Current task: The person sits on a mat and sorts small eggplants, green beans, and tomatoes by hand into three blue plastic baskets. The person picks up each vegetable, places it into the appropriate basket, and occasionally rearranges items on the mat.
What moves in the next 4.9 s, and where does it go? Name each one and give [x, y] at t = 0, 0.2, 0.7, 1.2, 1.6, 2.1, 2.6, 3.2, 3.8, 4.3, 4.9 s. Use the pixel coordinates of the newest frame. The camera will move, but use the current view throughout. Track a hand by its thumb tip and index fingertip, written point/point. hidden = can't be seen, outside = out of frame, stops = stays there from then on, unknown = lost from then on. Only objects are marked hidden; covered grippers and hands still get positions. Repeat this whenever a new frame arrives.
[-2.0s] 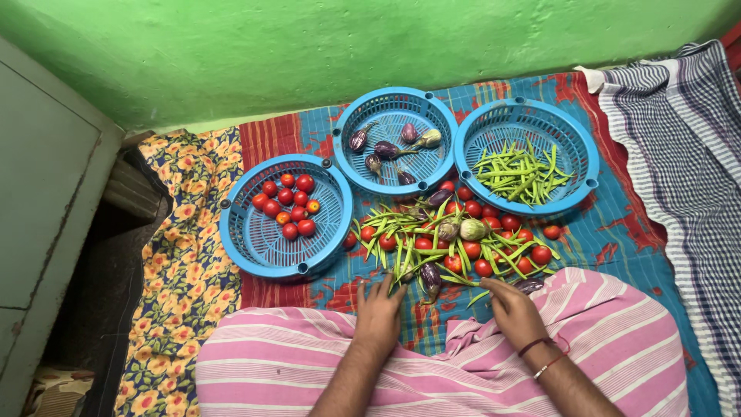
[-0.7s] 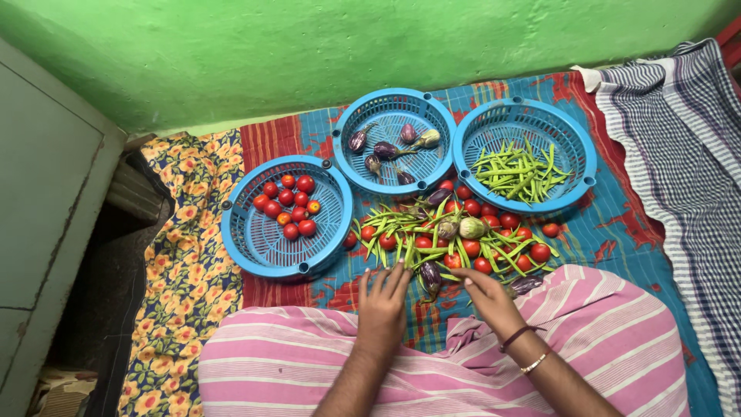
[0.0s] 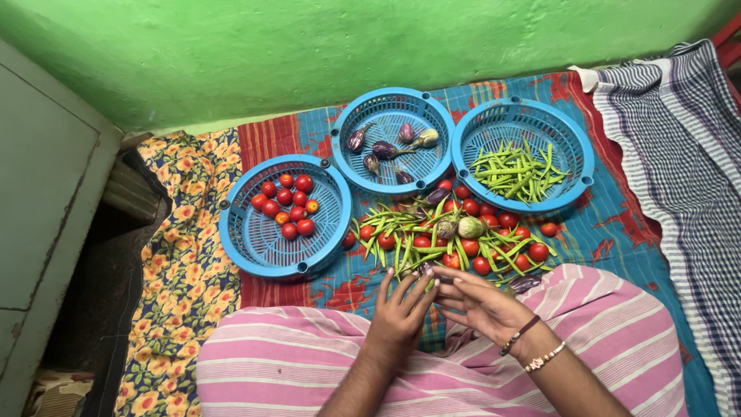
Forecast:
green bean: [424, 287] [427, 285] [443, 268] [431, 278] [433, 279] [436, 281] [522, 181] [522, 181] [522, 181] hidden hidden
green bean: hidden hidden hidden hidden hidden hidden hidden hidden [403, 257] [432, 272] [444, 279]
left hand: [423, 310]/[435, 282] [422, 312]/[435, 282] [422, 311]/[436, 280] [419, 311]/[434, 282] [419, 314]/[433, 282] [420, 314]/[434, 282] [403, 304]/[411, 277] [392, 304]/[400, 278] [388, 294]/[390, 271] [416, 309]/[428, 278] [428, 318]/[442, 283]
right hand: [458, 282]/[436, 271] [457, 280]/[439, 267] [464, 272]/[450, 259] [450, 289]/[435, 276] [452, 283]/[437, 271] [453, 285]/[438, 274] [551, 190]/[541, 176] [498, 290]/[485, 278] [491, 294]/[478, 281] [449, 278]/[436, 267] [454, 284]/[439, 273]

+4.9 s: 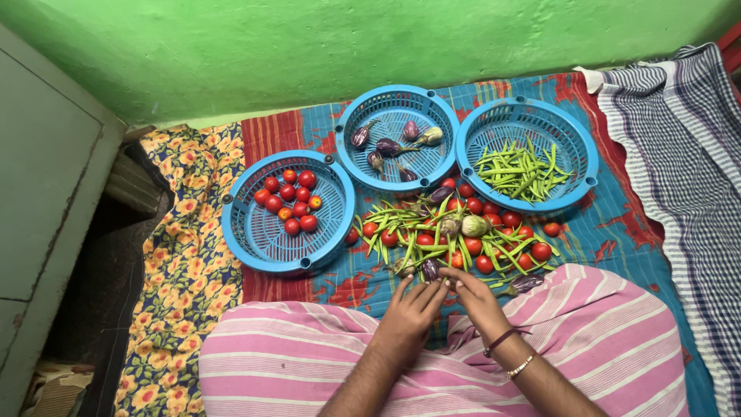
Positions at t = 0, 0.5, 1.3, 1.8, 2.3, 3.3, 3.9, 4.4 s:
green bean: [447, 278] [445, 257] [453, 254] [463, 251] [465, 257] hidden hidden hidden
green bean: hidden hidden hidden hidden hidden hidden [417, 255] [448, 267]
left hand: [431, 317]/[445, 282] [430, 310]/[442, 281] [432, 311]/[442, 283] [426, 310]/[439, 280] [425, 307]/[431, 276] [402, 289]/[411, 262] [412, 283]/[417, 264] [447, 302]/[457, 271]
right hand: [457, 283]/[442, 272] [454, 285]/[440, 273] [474, 269]/[460, 259] [472, 276]/[459, 260] [482, 279]/[468, 262] [484, 285]/[475, 276] [463, 280]/[452, 271] [470, 272]/[455, 260]

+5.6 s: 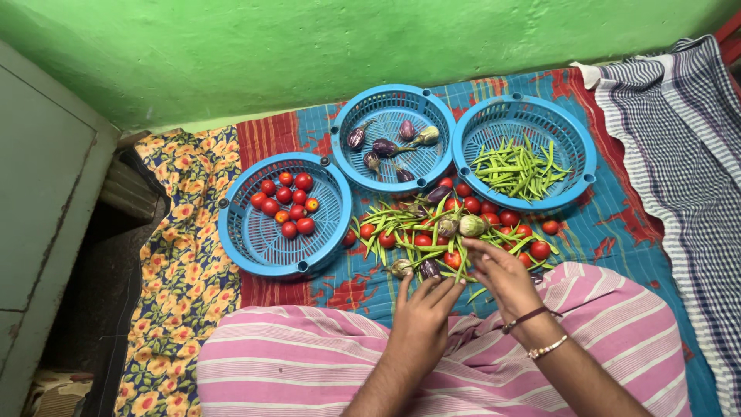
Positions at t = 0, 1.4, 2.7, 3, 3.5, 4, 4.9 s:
green bean: hidden hidden [426, 258] [426, 258] [424, 260] [440, 273] [447, 261]
left hand: [439, 315]/[461, 280] [421, 293]/[438, 262] [373, 294]/[385, 269] [388, 299]/[407, 272] [395, 296]/[409, 270] [421, 293]/[426, 274] [433, 320]/[444, 280]
right hand: [481, 256]/[466, 240] [479, 269]/[462, 257] [503, 266]/[493, 253] [494, 287]/[483, 274] [487, 294]/[475, 281] [464, 280]/[452, 270] [456, 280]/[442, 265]

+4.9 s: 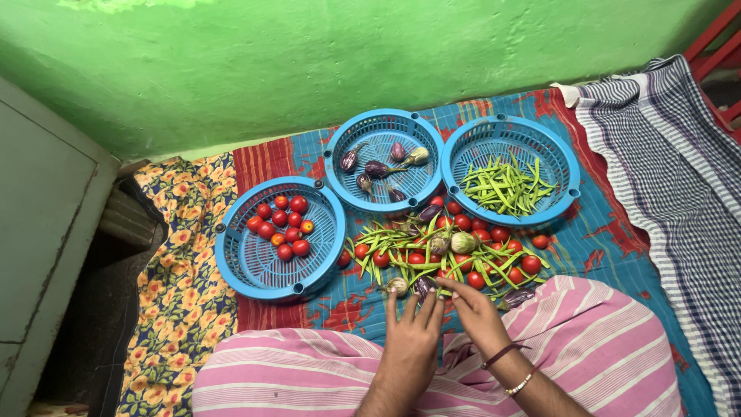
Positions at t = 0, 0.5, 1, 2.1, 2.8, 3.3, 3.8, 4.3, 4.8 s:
green bean: [442, 278] [451, 281] [455, 273] [517, 185] hidden hidden hidden hidden hidden
green bean: hidden hidden hidden hidden [425, 268] [422, 265] [416, 264] [425, 264] [432, 289]
left hand: [430, 338]/[439, 297] [440, 335]/[448, 304] [438, 331]/[446, 304] [393, 320]/[399, 293] [411, 300]/[419, 271] [399, 285]/[401, 259] [395, 282]/[389, 255] [402, 283]/[405, 253] [421, 310]/[424, 273]
right hand: [452, 296]/[438, 281] [463, 280]/[447, 267] [482, 262]/[470, 246] [539, 199]/[526, 181] [499, 301]/[488, 282] [491, 308]/[481, 289] [490, 309]/[480, 290] [476, 303]/[462, 288] [448, 305]/[436, 289]

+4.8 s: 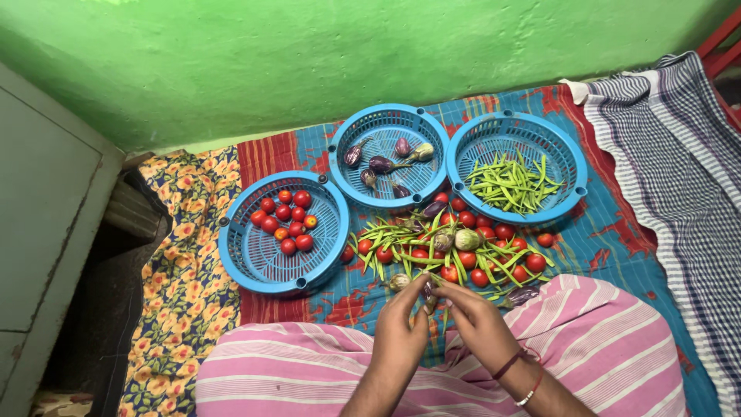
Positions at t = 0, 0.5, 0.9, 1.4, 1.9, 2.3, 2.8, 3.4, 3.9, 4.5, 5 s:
green bean: [433, 290] [445, 310] [445, 315] [431, 312] [451, 305] [513, 264] hidden hidden hidden hidden hidden
green bean: hidden hidden hidden hidden hidden hidden hidden hidden [400, 253] [427, 262] [451, 291]
left hand: [422, 310]/[426, 273] [415, 304]/[420, 271] [419, 305]/[421, 270] [402, 287]/[403, 261] [392, 294]/[391, 266] [371, 304]/[375, 284] [378, 323]/[381, 299] [402, 304]/[419, 274] [404, 294]/[411, 264] [418, 304]/[424, 283] [436, 326]/[444, 291]
right hand: [449, 305]/[437, 289] [445, 304]/[429, 294] [449, 304]/[433, 293] [450, 306]/[435, 300] [460, 304]/[445, 297] [502, 280]/[490, 273] [515, 242]/[503, 234] [492, 303]/[481, 291] [490, 308]/[477, 297] [461, 297]/[447, 288] [459, 289]/[442, 278]

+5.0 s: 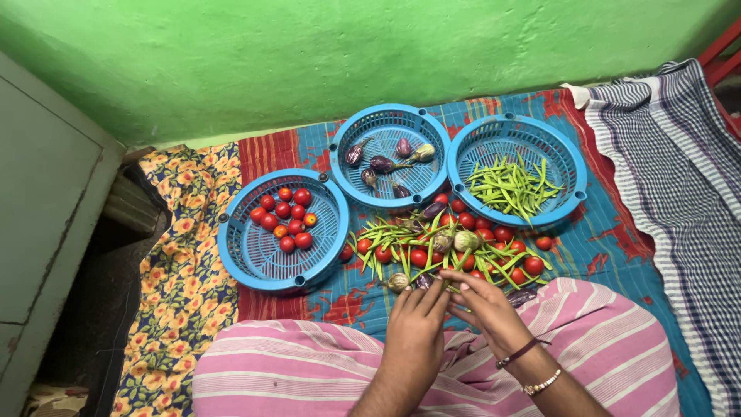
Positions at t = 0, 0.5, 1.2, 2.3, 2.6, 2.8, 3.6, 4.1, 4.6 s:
green bean: [452, 288] [459, 275] [452, 269] [458, 268] [460, 270] [469, 256] [450, 266] [501, 243] hidden
left hand: [436, 323]/[445, 288] [438, 332]/[450, 297] [439, 326]/[449, 294] [438, 331]/[453, 297] [441, 328]/[454, 294] [443, 331]/[454, 297] [442, 329]/[456, 294] [373, 304]/[381, 281] [378, 309]/[384, 288]
right hand: [460, 286]/[442, 276] [469, 285]/[452, 276] [459, 299]/[442, 286] [473, 286]/[459, 273] [477, 282]/[462, 268] [483, 278]/[468, 264] [468, 299]/[453, 287] [516, 265]/[507, 256] [520, 251]/[512, 240]

